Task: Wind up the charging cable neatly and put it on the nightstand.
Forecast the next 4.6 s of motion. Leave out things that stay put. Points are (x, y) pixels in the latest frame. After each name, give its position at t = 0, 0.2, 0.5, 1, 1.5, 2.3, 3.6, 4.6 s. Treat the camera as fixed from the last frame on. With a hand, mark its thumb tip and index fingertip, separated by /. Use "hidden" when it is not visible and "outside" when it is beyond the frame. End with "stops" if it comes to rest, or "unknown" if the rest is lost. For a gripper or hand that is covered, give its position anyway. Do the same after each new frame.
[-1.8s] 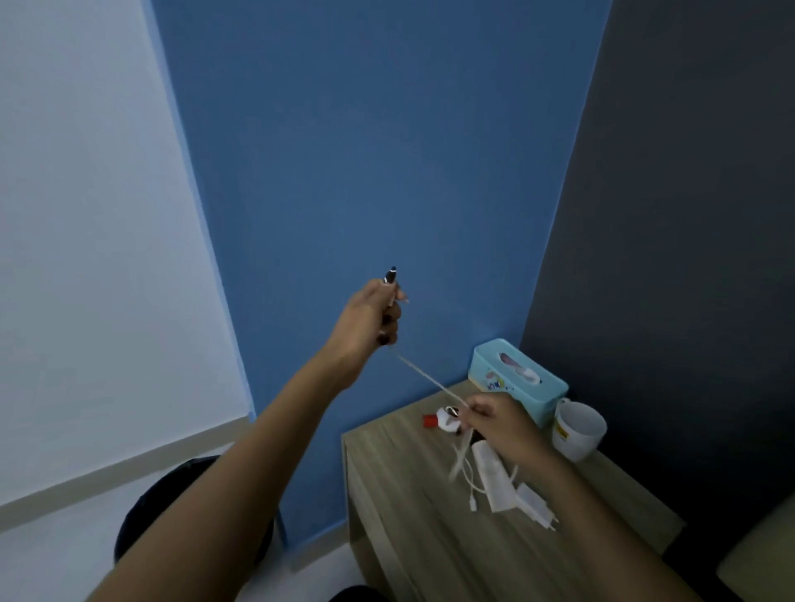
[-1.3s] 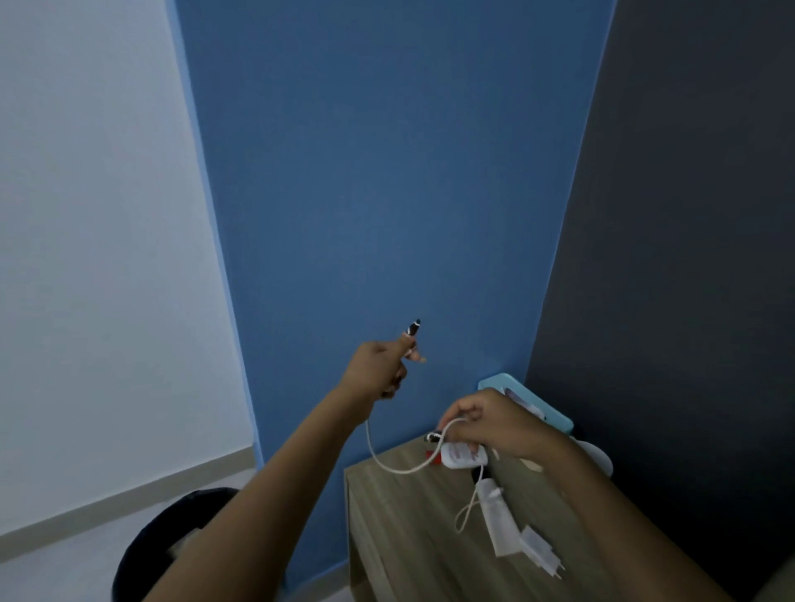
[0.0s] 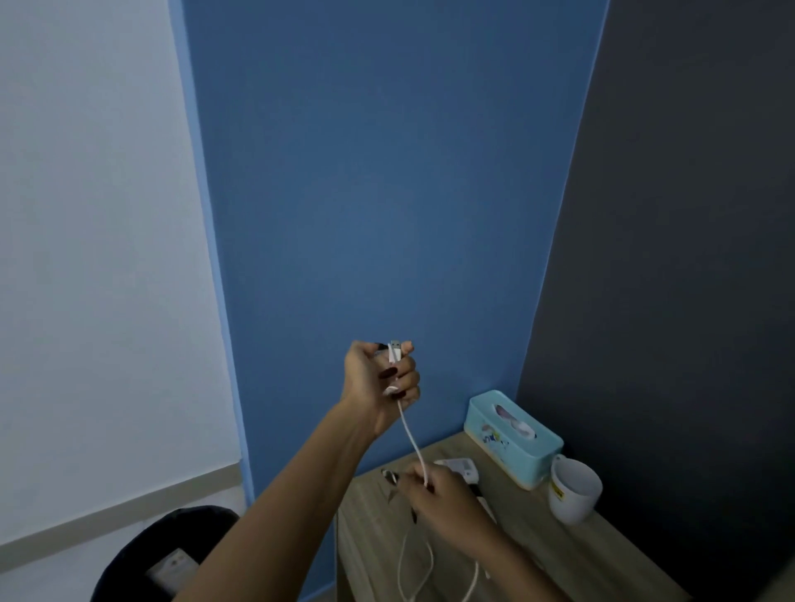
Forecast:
white charging cable: (420, 457) (398, 458) (472, 441) (419, 431) (402, 394) (423, 379) (398, 379) (405, 391)
left hand: (389, 349)/(409, 353) (410, 345)/(403, 360) (417, 457)/(414, 481) (434, 386)/(445, 417) (392, 363)/(399, 359) (419, 398)/(412, 425) (390, 413)/(399, 443) (396, 348)/(366, 379)
right hand: (398, 475)/(408, 505) (417, 482)/(430, 515) (439, 418)/(455, 426) (436, 377)/(425, 397) (404, 424)/(396, 443) (430, 377)/(450, 390) (429, 367)/(434, 392) (426, 396)/(425, 416)

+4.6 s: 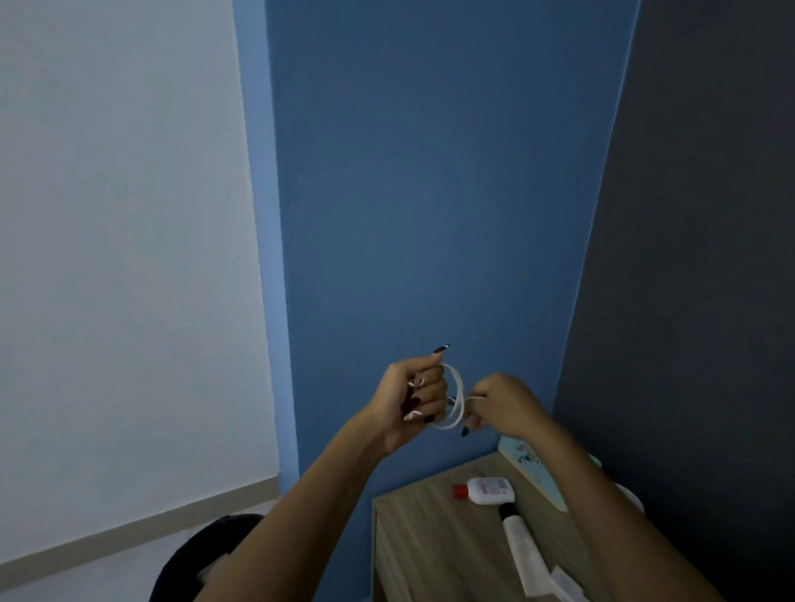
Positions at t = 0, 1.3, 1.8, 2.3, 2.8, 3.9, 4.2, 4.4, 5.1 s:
white charging cable: (450, 400) (449, 369) (452, 375) (455, 368) (481, 375) (471, 390) (467, 393) (467, 389) (469, 400)
left hand: (442, 360)/(417, 386) (430, 335)/(434, 358) (431, 339)/(440, 357) (441, 332)/(447, 353) (471, 337)/(471, 363) (447, 355)/(457, 376) (442, 357)/(452, 383) (441, 352)/(451, 375) (452, 356)/(460, 384)
right hand: (467, 407)/(467, 424) (486, 365)/(473, 360) (464, 357)/(459, 349) (457, 375)/(458, 371) (482, 355)/(470, 352) (475, 391)/(470, 393) (481, 370)/(469, 371) (481, 371)/(470, 368) (472, 396)/(487, 373)

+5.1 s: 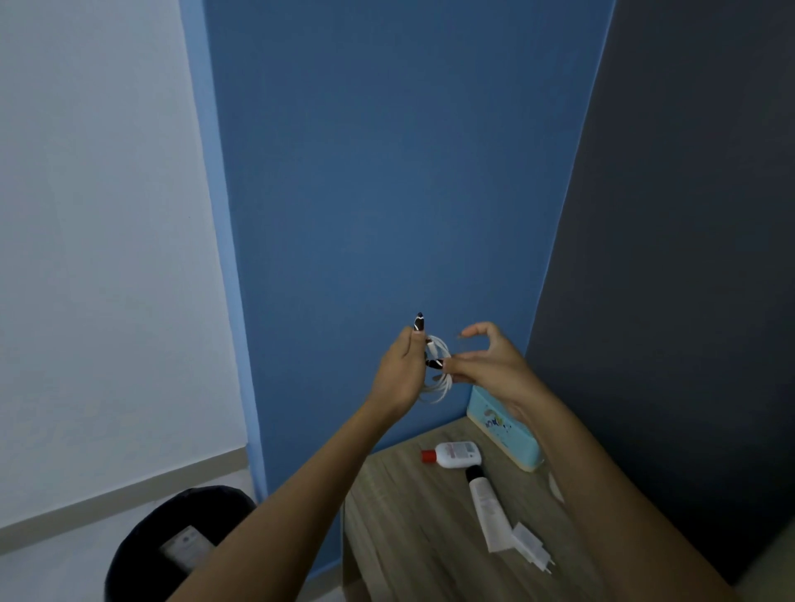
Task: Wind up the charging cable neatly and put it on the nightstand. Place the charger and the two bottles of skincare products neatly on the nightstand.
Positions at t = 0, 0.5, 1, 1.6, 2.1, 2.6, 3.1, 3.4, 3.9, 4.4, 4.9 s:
white charging cable: (437, 369) (448, 380) (453, 380) (528, 405) (573, 490) (582, 522) stops
white charger plug: (532, 546) (532, 546) (532, 546) (532, 546) (543, 525) (546, 510) (572, 521) (615, 564) (616, 561) (617, 554) (611, 556)
left hand: (420, 324)/(428, 353) (434, 339)/(438, 361) (432, 341)/(433, 354) (522, 532)/(540, 499) (543, 527)/(538, 514) (550, 511)/(537, 511) (580, 522)/(568, 518) (618, 569)/(601, 543) (626, 592)/(602, 556) (625, 561)/(598, 529) (592, 531)/(572, 510)
right hand: (441, 365)/(457, 341) (438, 360)/(432, 360) (463, 363)/(458, 351) (544, 405)/(544, 395) (586, 492)/(597, 479) (596, 530)/(598, 530) (634, 535)/(624, 533) (642, 549)/(636, 542) (640, 572)/(651, 543) stops

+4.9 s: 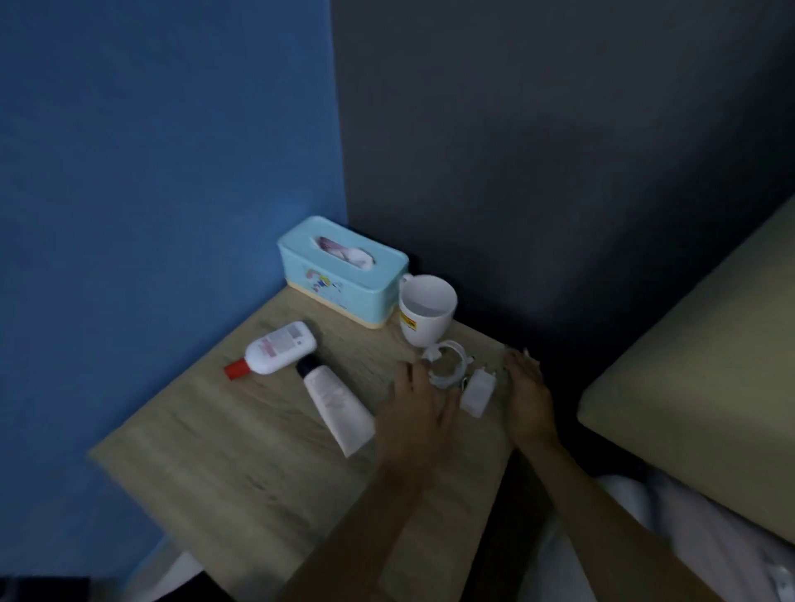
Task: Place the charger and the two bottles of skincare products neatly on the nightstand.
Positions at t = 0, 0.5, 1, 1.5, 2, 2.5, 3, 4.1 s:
white bottle with red cap: (276, 349) (276, 349) (257, 352) (281, 301) (270, 293) (265, 293) (265, 293) (282, 286)
pale tube with black cap: (337, 406) (337, 406) (337, 406) (337, 406) (310, 404) (310, 325) (310, 292) (313, 279)
left hand: (456, 385)/(430, 362) (326, 414)/(341, 383) (324, 428)/(333, 389) (311, 411)/(325, 392) (307, 403)/(314, 372) (321, 332)/(319, 319) (278, 325)/(239, 299) (292, 312)/(266, 287)
right hand: (505, 379)/(508, 353) (327, 341)/(305, 317) (278, 354)/(251, 330) (277, 317)/(281, 293) (270, 311)/(276, 287) (330, 351)/(323, 321) (328, 313)/(331, 294) (329, 321)/(329, 305)

